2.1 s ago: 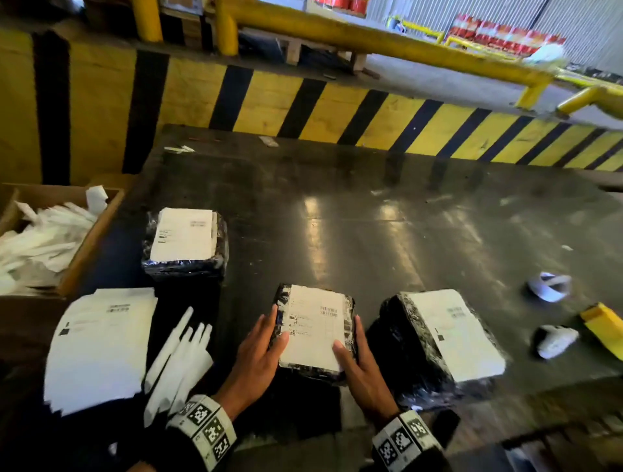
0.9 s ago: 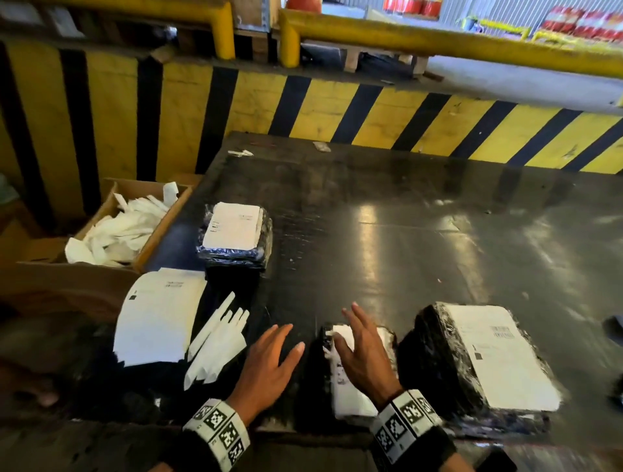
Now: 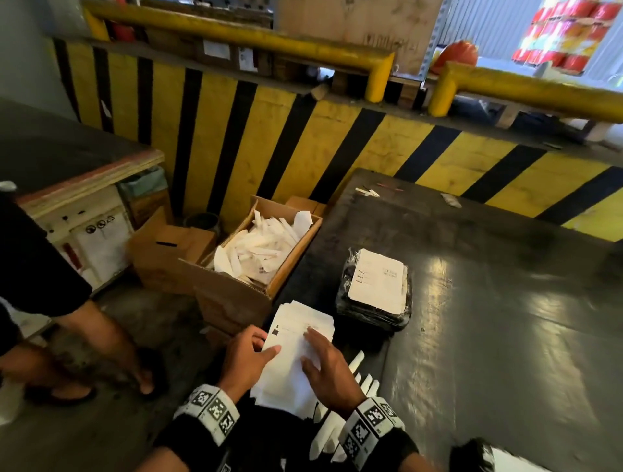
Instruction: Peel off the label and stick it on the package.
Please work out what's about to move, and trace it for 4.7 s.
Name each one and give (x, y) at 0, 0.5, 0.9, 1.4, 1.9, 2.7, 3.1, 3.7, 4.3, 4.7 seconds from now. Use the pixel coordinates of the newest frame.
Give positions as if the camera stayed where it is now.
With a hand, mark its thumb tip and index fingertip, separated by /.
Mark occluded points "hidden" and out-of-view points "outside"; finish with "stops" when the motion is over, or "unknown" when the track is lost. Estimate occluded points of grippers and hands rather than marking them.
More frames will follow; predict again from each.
white shipping label: (294, 356) (295, 309) (329, 302) (374, 372) (359, 312) (312, 290) (347, 307) (377, 316) (379, 327) (386, 322)
white label backing paper: hidden hidden hidden hidden (395, 304) (412, 341) (368, 373) (364, 369) stops
left hand: (279, 348)/(269, 341) (278, 304)/(274, 305) (310, 293)/(303, 288) (375, 327)/(375, 324) (317, 284)/(319, 290) (300, 272)/(301, 274) (329, 285)/(331, 288) (359, 299)/(361, 301) (390, 350)/(390, 346) (364, 304)/(364, 305)
right hand: (301, 354)/(305, 327) (322, 325)/(314, 335) (359, 338)/(352, 341) (378, 330)/(366, 329) (412, 330)/(407, 343) (458, 324)/(446, 335) (362, 395)/(359, 403) (385, 334)/(382, 359) (402, 316)/(399, 326) (417, 324)/(412, 331)

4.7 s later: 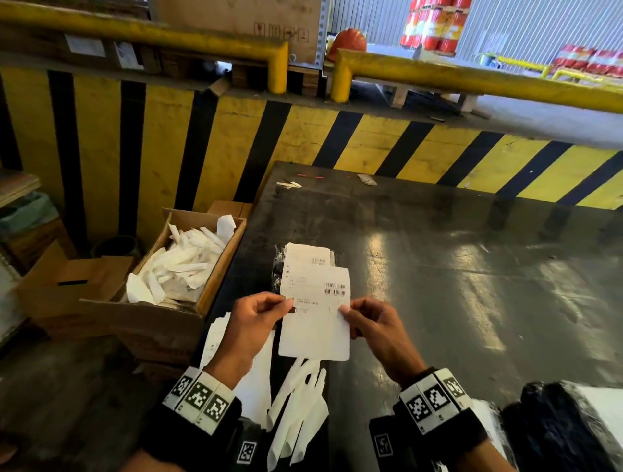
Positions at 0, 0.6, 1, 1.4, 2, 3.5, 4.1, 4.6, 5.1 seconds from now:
white shipping label: (315, 312) (309, 265) (306, 271) stops
left hand: (291, 301)/(292, 302) (291, 256)/(292, 260) (289, 262)/(289, 266) (289, 264)/(283, 272) (299, 280)/(280, 262) (307, 284)/(288, 261) (306, 286)/(287, 260) (308, 284)/(288, 261) (304, 290)/(289, 262)
right hand: (344, 307)/(341, 314) (330, 258)/(330, 269) (325, 265)/(328, 278) (326, 268)/(331, 273) (319, 282)/(329, 276) (302, 260)/(297, 252) (305, 267)/(297, 253) (319, 292)/(309, 274) (329, 327)/(329, 313)

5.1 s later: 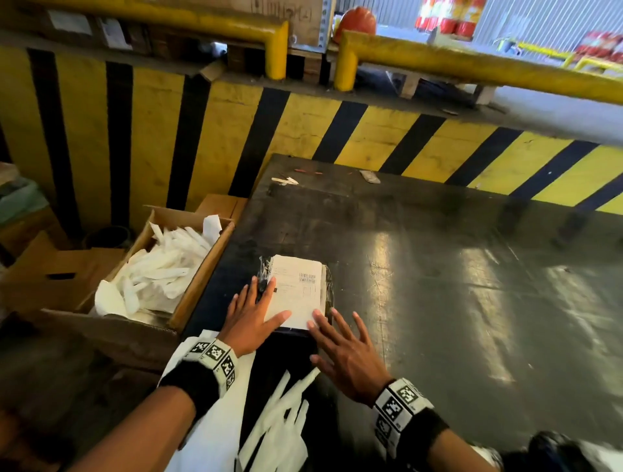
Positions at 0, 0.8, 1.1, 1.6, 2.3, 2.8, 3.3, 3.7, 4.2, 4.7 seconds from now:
black wrapped package with white label: (295, 294) (295, 294) (295, 294) (295, 294) (295, 294) (296, 291) (301, 296) (411, 379) outside outside
white shipping label: (295, 292) (295, 292) (295, 292) (295, 292) (295, 292) (296, 289) (301, 294) (416, 383) outside outside
left hand: (288, 310)/(273, 276) (253, 346)/(260, 320) (287, 316)/(299, 293) (289, 293)/(294, 285) (282, 276)/(286, 258) (273, 297)/(253, 274) (275, 302)/(256, 278) (373, 371)/(339, 322) outside/(423, 466) outside
right hand: (312, 357)/(315, 336) (311, 324)/(305, 295) (311, 326)/(307, 294) (311, 325)/(305, 296) (313, 329)/(306, 296) (304, 300)/(328, 279) (316, 306)/(337, 275) (422, 392)/(447, 341) outside outside

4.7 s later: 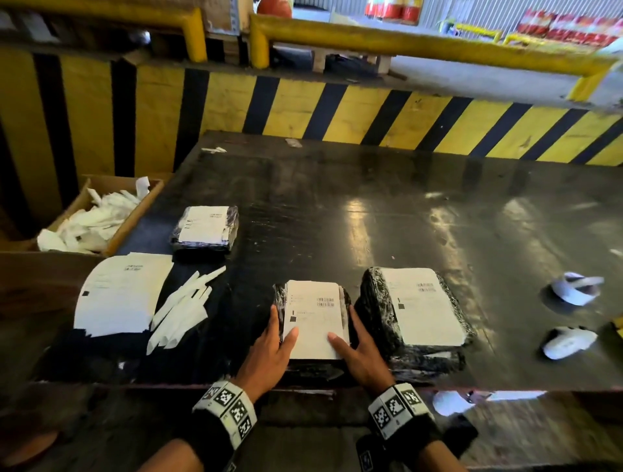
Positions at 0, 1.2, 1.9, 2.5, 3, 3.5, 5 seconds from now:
black wrapped package with white label: (312, 322) (143, 234) stops
white shipping label: (313, 319) (89, 210) stops
white shipping label: (121, 295) (135, 296) (127, 287) (133, 217) (130, 237) (146, 221) (170, 233)
white label backing paper: hidden hidden hidden hidden hidden (194, 222) (206, 310)
left hand: (296, 327)/(274, 301) (102, 286)/(85, 286) (86, 276)/(81, 278) (81, 205)/(79, 207) (98, 202)/(102, 199) (100, 204)/(103, 209) (151, 224)/(155, 223)
right hand: (329, 338)/(344, 305) (124, 290)/(133, 271) (134, 284)/(140, 269) (126, 228)/(121, 235) (111, 210)/(110, 217) (180, 210)/(166, 213) (163, 216)/(168, 233)

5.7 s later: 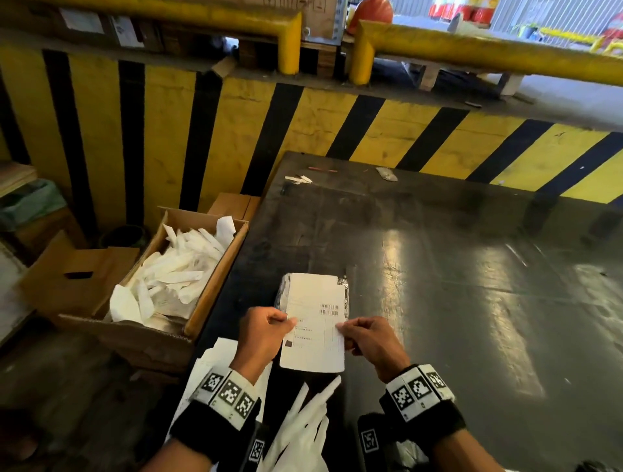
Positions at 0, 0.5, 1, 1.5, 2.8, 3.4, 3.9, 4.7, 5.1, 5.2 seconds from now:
white shipping label: (314, 326) (314, 300) (313, 302) stops
left hand: (295, 321)/(292, 323) (298, 294)/(293, 291) (296, 296)/(289, 292) (301, 314)/(288, 293) (323, 336)/(301, 288) (321, 336)/(301, 286) (323, 335)/(301, 288) (311, 337)/(300, 289) (311, 327)/(309, 295) (317, 330)/(330, 308)
right hand: (339, 325)/(338, 335) (334, 298)/(334, 305) (332, 299)/(336, 308) (323, 321)/(344, 324) (321, 300)/(315, 284) (305, 282)/(292, 269) (348, 301)/(331, 281) (341, 358)/(323, 326) (346, 338)/(334, 315) (343, 328)/(332, 303)

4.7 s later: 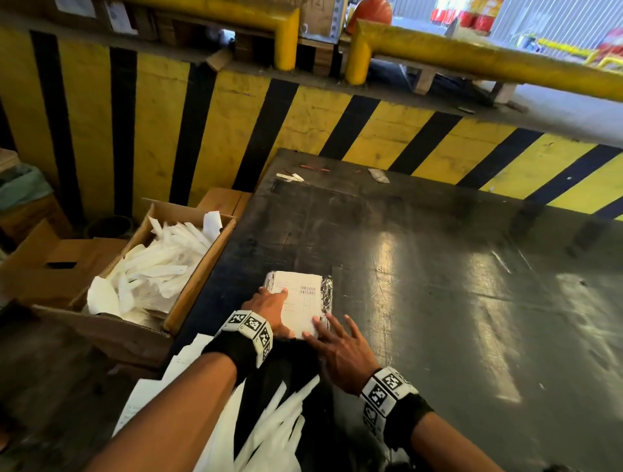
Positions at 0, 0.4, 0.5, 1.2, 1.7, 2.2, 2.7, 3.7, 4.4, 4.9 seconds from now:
black wrapped package with white label: (298, 306) (298, 306) (298, 306) (298, 306) (298, 306) (298, 306) (298, 306) (322, 262) (524, 432) outside
white shipping label: (297, 305) (297, 305) (297, 305) (297, 305) (297, 305) (297, 305) (297, 305) (322, 261) (530, 437) outside
left hand: (292, 336)/(283, 288) (292, 326)/(292, 294) (298, 329)/(312, 308) (284, 320)/(288, 309) (283, 299)/(281, 294) (275, 298)/(276, 287) (285, 313)/(277, 286) (313, 259)/(297, 233) outside/(461, 368) outside
right hand: (320, 358)/(304, 326) (326, 338)/(316, 315) (324, 328)/(314, 303) (322, 326)/(313, 303) (321, 326)/(312, 301) (318, 329)/(310, 304) (319, 330)/(315, 301) (337, 278)/(348, 259) outside/(606, 418) outside

